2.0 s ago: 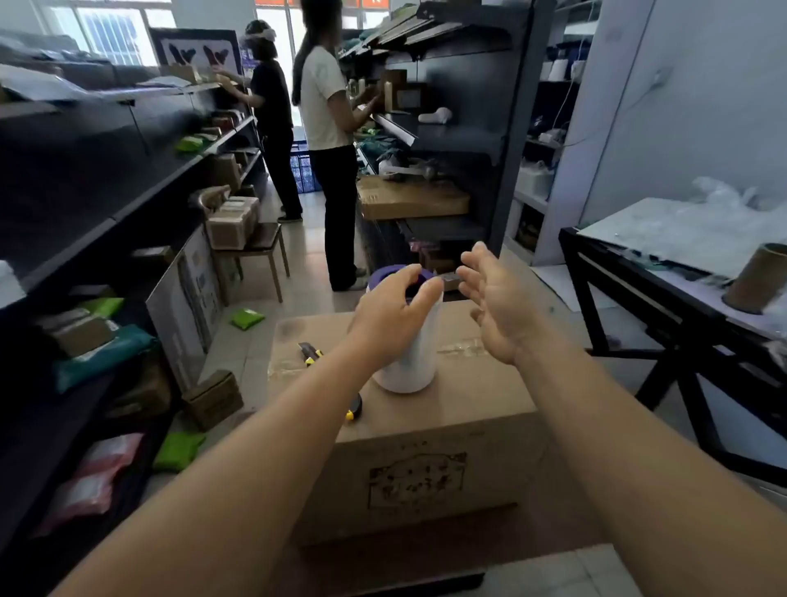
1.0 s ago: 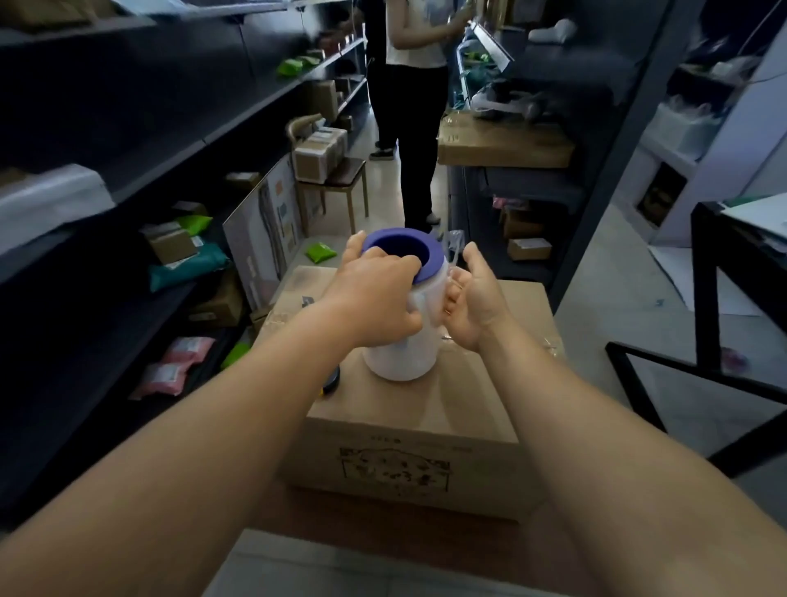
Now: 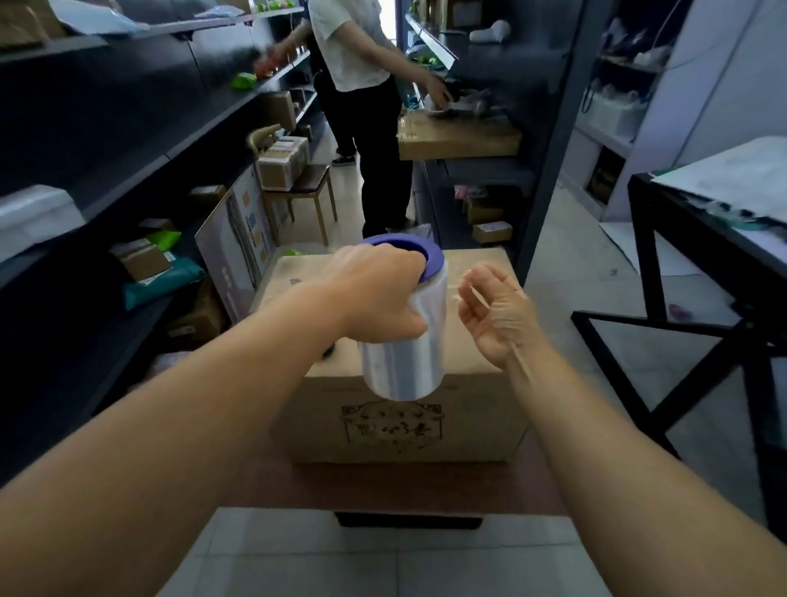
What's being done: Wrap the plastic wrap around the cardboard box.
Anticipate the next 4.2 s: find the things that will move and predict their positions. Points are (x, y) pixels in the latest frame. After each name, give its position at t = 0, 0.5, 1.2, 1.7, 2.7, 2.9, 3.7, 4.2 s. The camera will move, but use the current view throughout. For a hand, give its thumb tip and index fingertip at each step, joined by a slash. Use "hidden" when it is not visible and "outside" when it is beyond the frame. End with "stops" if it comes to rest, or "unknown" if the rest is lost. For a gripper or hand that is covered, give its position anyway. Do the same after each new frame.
plastic wrap roll with purple cap: (402, 322) (434, 450) (491, 463) (487, 451) (477, 445) (478, 446) (480, 448) (483, 449)
left hand: (427, 307)/(404, 294) (488, 448)/(444, 420) (547, 437)/(522, 446) (534, 417)/(517, 426) (523, 414)/(503, 418) (523, 414)/(503, 419) (526, 415)/(502, 422) (528, 415)/(508, 425)
right hand: (467, 269)/(477, 267) (522, 381)/(534, 386) (579, 401)/(588, 401) (553, 374)/(544, 370) (530, 351)/(517, 373) (528, 353)/(523, 365) (553, 377)/(523, 374) (534, 461)/(497, 477)

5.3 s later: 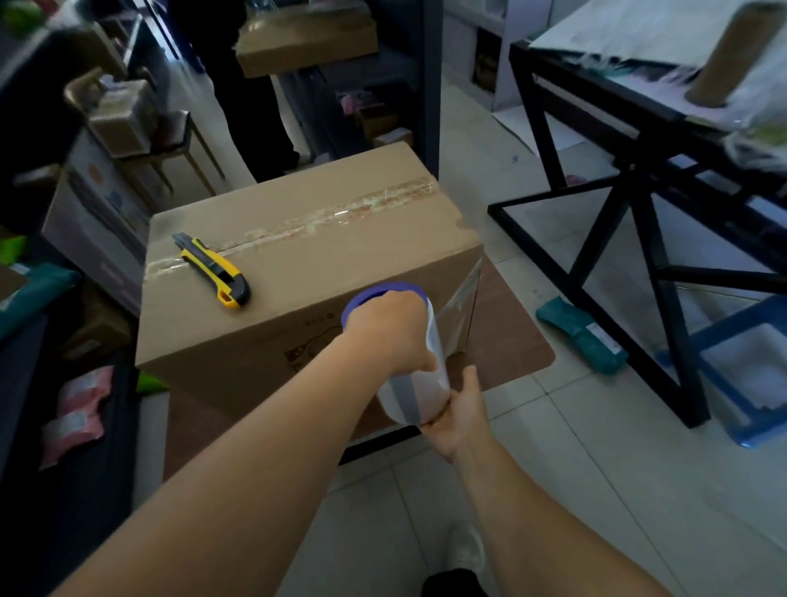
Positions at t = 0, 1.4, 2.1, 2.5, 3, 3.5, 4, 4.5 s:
plastic wrap roll with purple cap: (400, 357) (269, 406) (190, 430) (138, 438) (104, 435) (91, 415) (102, 397) (121, 363)
left hand: (437, 353)/(409, 339) (274, 421)/(247, 401) (174, 453)/(170, 422) (120, 457)/(103, 433) (86, 455)/(62, 431) (82, 424)/(40, 408) (91, 399)/(52, 384) (104, 366)/(83, 348)
right hand: (464, 363)/(418, 371) (355, 429)/(313, 416) (272, 464)/(243, 440) (226, 466)/(192, 443) (192, 459)/(160, 443) (179, 440)/(146, 423) (184, 426)/(154, 412) (183, 413)/(175, 392)

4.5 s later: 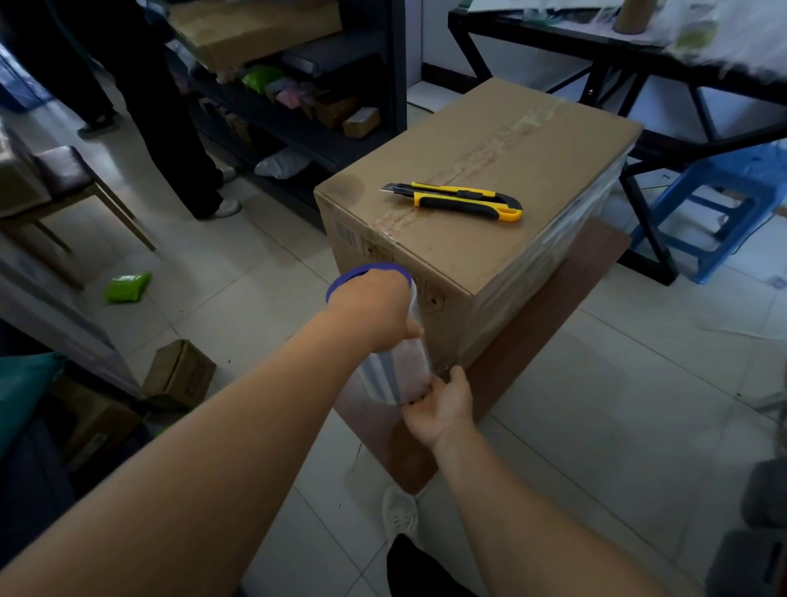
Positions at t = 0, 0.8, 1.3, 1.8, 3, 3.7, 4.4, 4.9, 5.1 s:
plastic wrap roll with purple cap: (382, 336) (382, 320) (373, 308) (373, 309) (325, 275) (295, 244) (293, 223) (299, 201) (304, 192)
left hand: (422, 320)/(395, 309) (377, 335)/(376, 306) (349, 328)/(350, 302) (337, 318)/(353, 303) (275, 268)/(306, 258) (255, 227)/(282, 228) (254, 204)/(279, 199) (264, 182)/(282, 174) (267, 176)/(286, 168)
right hand: (449, 366)/(407, 363) (426, 373)/(407, 351) (415, 379)/(393, 356) (402, 385)/(376, 354) (324, 348)/(338, 324) (289, 313)/(292, 278) (280, 285)/(304, 270) (283, 259)/(311, 246) (288, 249)/(316, 239)

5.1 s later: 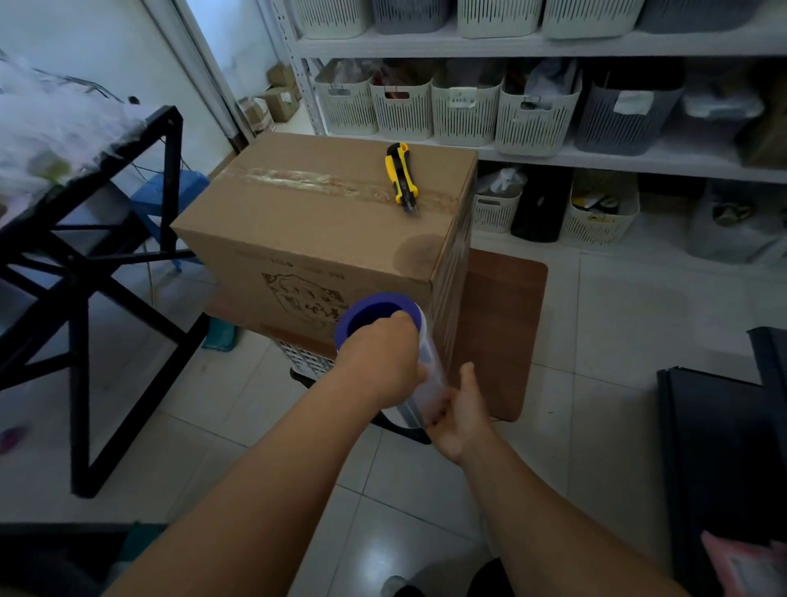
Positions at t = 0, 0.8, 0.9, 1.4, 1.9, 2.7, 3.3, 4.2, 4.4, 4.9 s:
plastic wrap roll with purple cap: (393, 362) (361, 356) (355, 354) (351, 339) (351, 325) (311, 319) (253, 304) (204, 287) (190, 285) (159, 272)
left hand: (423, 363)/(403, 340) (384, 362)/(366, 343) (377, 365)/(363, 344) (357, 364)/(345, 346) (348, 347)/(342, 324) (291, 334)/(295, 313) (224, 326)/(238, 306) (171, 301)/(193, 285) (151, 297)/(175, 280) (124, 282)/(143, 265)
right hand: (465, 362)/(419, 373) (434, 363)/(387, 369) (429, 365)/(381, 369) (418, 377)/(384, 364) (407, 381)/(377, 354) (347, 379)/(337, 355) (284, 373)/(269, 337) (229, 359)/(212, 321) (204, 355)/(210, 316) (175, 338)/(172, 300)

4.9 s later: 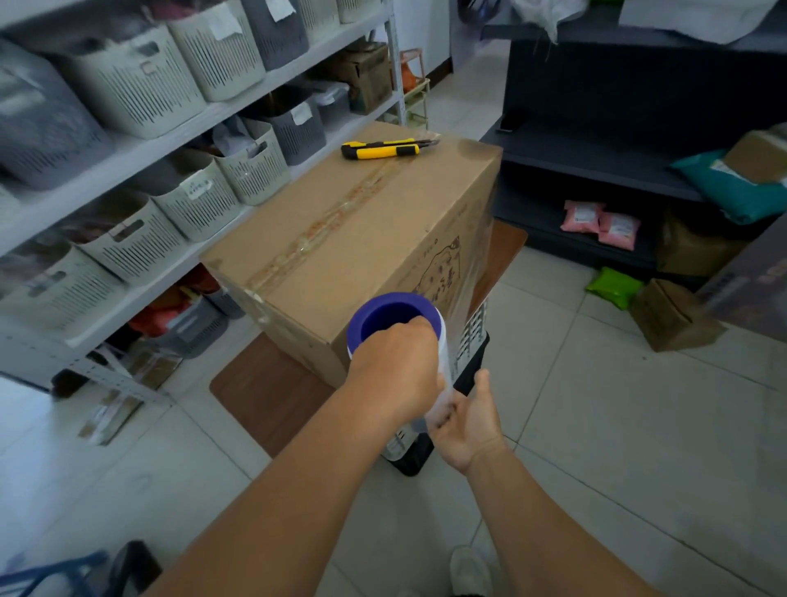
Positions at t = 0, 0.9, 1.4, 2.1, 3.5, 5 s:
plastic wrap roll with purple cap: (402, 362) (333, 412) (295, 419) (279, 405) (268, 370) (238, 354)
left hand: (438, 364)/(419, 340) (371, 414)/(347, 398) (328, 419)/(301, 407) (297, 401)/(271, 391) (241, 413)/(224, 377) (203, 375)/(217, 352)
right hand: (484, 369)/(429, 375) (430, 413)/(373, 425) (395, 420)/(342, 437) (369, 408)/(325, 413) (341, 420)/(310, 392) (279, 432)/(253, 389)

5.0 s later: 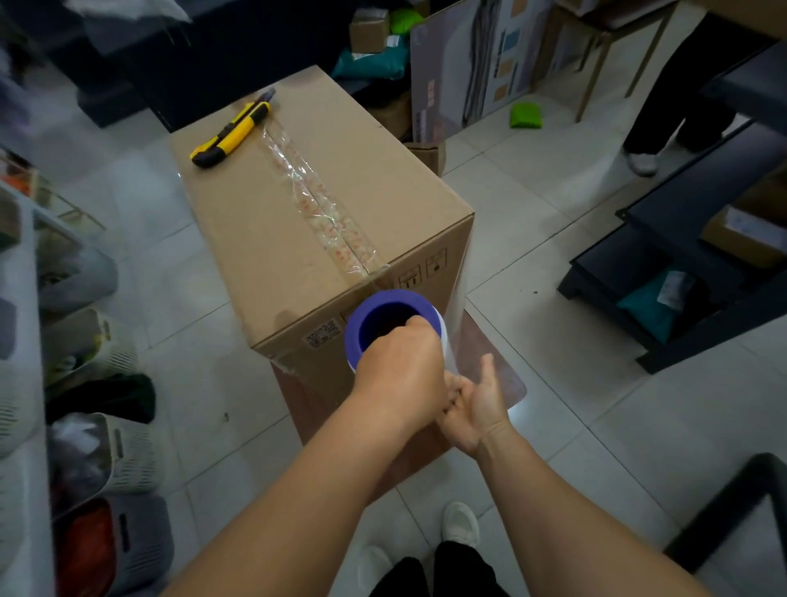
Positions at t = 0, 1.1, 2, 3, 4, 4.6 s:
plastic wrap roll with purple cap: (402, 356) (309, 421) (224, 441) (192, 400) (201, 350) (204, 318)
left hand: (441, 365)/(419, 342) (338, 434)/(323, 410) (244, 457)/(197, 455) (198, 412)/(148, 411) (196, 363)/(163, 343) (175, 342)/(170, 313)
right hand: (489, 355)/(435, 369) (420, 421)/(353, 466) (339, 454)/(264, 450) (295, 421)/(240, 415) (272, 388)/(246, 374) (257, 380)/(236, 353)

